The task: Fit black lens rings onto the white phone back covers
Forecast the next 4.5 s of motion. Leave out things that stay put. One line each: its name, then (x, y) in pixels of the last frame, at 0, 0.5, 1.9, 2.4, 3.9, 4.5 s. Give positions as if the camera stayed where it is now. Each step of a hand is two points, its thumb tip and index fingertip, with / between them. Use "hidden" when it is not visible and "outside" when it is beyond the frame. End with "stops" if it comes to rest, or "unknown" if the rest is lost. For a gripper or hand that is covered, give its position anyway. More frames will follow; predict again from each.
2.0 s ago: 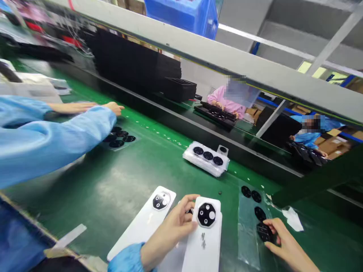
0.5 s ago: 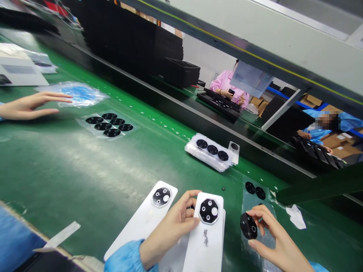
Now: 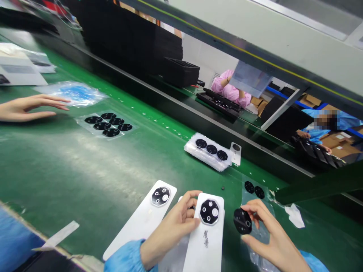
white phone back cover: (206, 233) (214, 242) (214, 244) (213, 245) (208, 253) (206, 252)
black lens ring: (242, 221) (219, 221) (219, 222) (218, 223) (216, 229) (214, 229)
left hand: (204, 222)/(204, 195) (210, 233)/(211, 201) (212, 231)/(212, 202) (212, 232)/(213, 204) (212, 224)/(212, 205) (211, 221)/(212, 204)
right hand: (247, 232)/(241, 214) (226, 232)/(219, 215) (225, 235)/(219, 216) (223, 236)/(220, 218) (217, 245)/(221, 228) (219, 227)/(221, 215)

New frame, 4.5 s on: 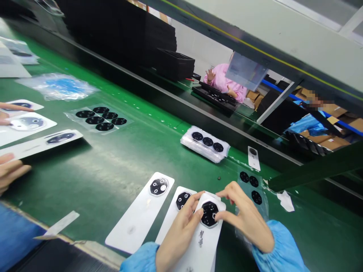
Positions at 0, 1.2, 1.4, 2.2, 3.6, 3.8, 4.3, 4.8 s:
white phone back cover: (202, 233) (218, 251) (221, 256) (219, 269) (218, 235) (221, 217) (244, 146) (246, 150)
black lens ring: (209, 214) (225, 227) (229, 232) (221, 242) (219, 208) (215, 191) (245, 141) (247, 145)
left hand: (207, 206)/(207, 192) (216, 220)/(208, 194) (216, 217)/(212, 198) (217, 211)/(213, 214) (210, 202)/(206, 209) (208, 195)/(206, 199) (199, 220)/(207, 204) (203, 218)/(211, 197)
right hand: (214, 211)/(216, 201) (222, 210)/(222, 222) (222, 206)/(227, 221) (220, 210)/(224, 223) (226, 206)/(221, 215) (222, 234)/(225, 233) (243, 144)/(243, 145) (259, 194)/(260, 189)

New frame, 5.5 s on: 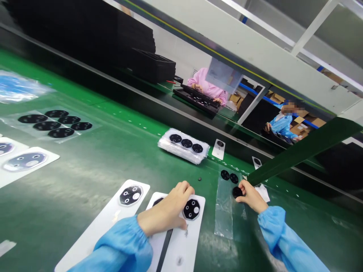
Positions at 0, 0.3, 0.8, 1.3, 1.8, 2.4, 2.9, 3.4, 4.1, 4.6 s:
white phone back cover: (185, 236) (187, 231) (186, 234) (175, 221) (172, 217) (172, 219) (172, 221) (174, 220) stops
black lens ring: (237, 193) (237, 193) (237, 194) (219, 191) (199, 198) (183, 230) (179, 225) (183, 223) (196, 188) (198, 191)
left hand: (183, 227)/(193, 201) (187, 226)/(195, 196) (194, 226)/(195, 203) (182, 209)/(185, 192) (182, 207)/(185, 192) (181, 209)/(186, 193) (182, 211)/(187, 193) (183, 210)/(186, 193) (184, 210)/(186, 195) (181, 212)/(184, 196)
right hand: (239, 199)/(239, 190) (238, 199)/(238, 190) (239, 200)/(237, 190) (224, 201)/(225, 189) (212, 214)/(211, 197) (197, 241)/(189, 228) (195, 235)/(187, 224) (196, 243)/(190, 216) (216, 204)/(215, 189) (213, 205)/(214, 188)

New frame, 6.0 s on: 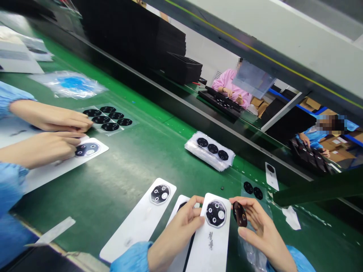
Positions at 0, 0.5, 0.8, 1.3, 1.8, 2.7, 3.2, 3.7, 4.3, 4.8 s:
black lens ring: (240, 215) (239, 213) (239, 213) (225, 213) (217, 215) (216, 215) (216, 215) (214, 215) stops
left hand: (212, 216)/(212, 204) (212, 215)/(210, 204) (212, 216)/(210, 204) (213, 214)/(212, 206) (214, 215)/(212, 206) (213, 217)/(211, 207) (212, 218)/(210, 206) (208, 218)/(211, 206) (205, 215)/(210, 206) (205, 214)/(210, 204)
right hand: (241, 225)/(238, 205) (239, 223)/(237, 204) (239, 222)/(237, 203) (228, 223)/(227, 208) (222, 228)/(219, 211) (221, 228)/(219, 213) (218, 229)/(221, 216) (214, 231)/(218, 215) (211, 229)/(218, 213) (210, 227)/(218, 214)

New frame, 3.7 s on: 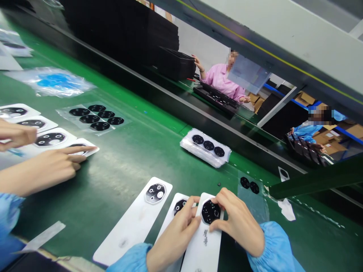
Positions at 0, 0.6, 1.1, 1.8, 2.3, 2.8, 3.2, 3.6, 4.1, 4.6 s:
white phone back cover: (205, 235) (203, 235) (201, 235) (197, 238) (196, 238) (196, 238) (195, 237) (197, 237) (200, 240) (201, 240)
left hand: (204, 215)/(207, 203) (201, 212)/(206, 202) (201, 211)/(206, 201) (201, 206)/(202, 208) (200, 202)/(201, 207) (204, 206)/(202, 206) (201, 204)/(200, 206) (200, 203)/(200, 209) stops
right hand: (211, 227)/(214, 212) (208, 225)/(214, 210) (207, 223)/(215, 210) (204, 227)/(209, 212) (213, 218)/(206, 210) (212, 218)/(206, 206) (218, 205)/(213, 196) (212, 213)/(211, 216) (215, 211)/(212, 214) (214, 208)/(218, 219)

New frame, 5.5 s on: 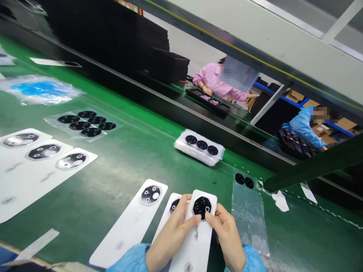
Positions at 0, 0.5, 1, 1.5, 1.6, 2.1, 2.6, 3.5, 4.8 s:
white phone back cover: (196, 232) (202, 237) (194, 247) (191, 247) (191, 244) (195, 236) (202, 227) (235, 196) (239, 156)
black lens ring: (202, 208) (205, 213) (200, 224) (199, 223) (200, 219) (203, 211) (201, 202) (231, 174) (238, 149)
white phone back cover: (165, 217) (165, 217) (165, 217) (165, 217) (165, 217) (165, 217) (165, 217) (173, 226) (192, 237)
left hand: (203, 212)/(199, 201) (201, 202)/(196, 212) (205, 206)/(197, 214) (203, 205)/(195, 213) (204, 204)/(197, 211) (206, 213)/(201, 209) (197, 196)/(189, 210) (169, 219)/(179, 199) (197, 228)/(196, 195)
right hand: (207, 212)/(205, 214) (213, 205)/(213, 220) (206, 208)/(210, 218) (208, 218)/(206, 217) (207, 217)/(207, 216) (216, 202)/(215, 213) (211, 244)/(206, 237) (241, 200)/(242, 195) unknown

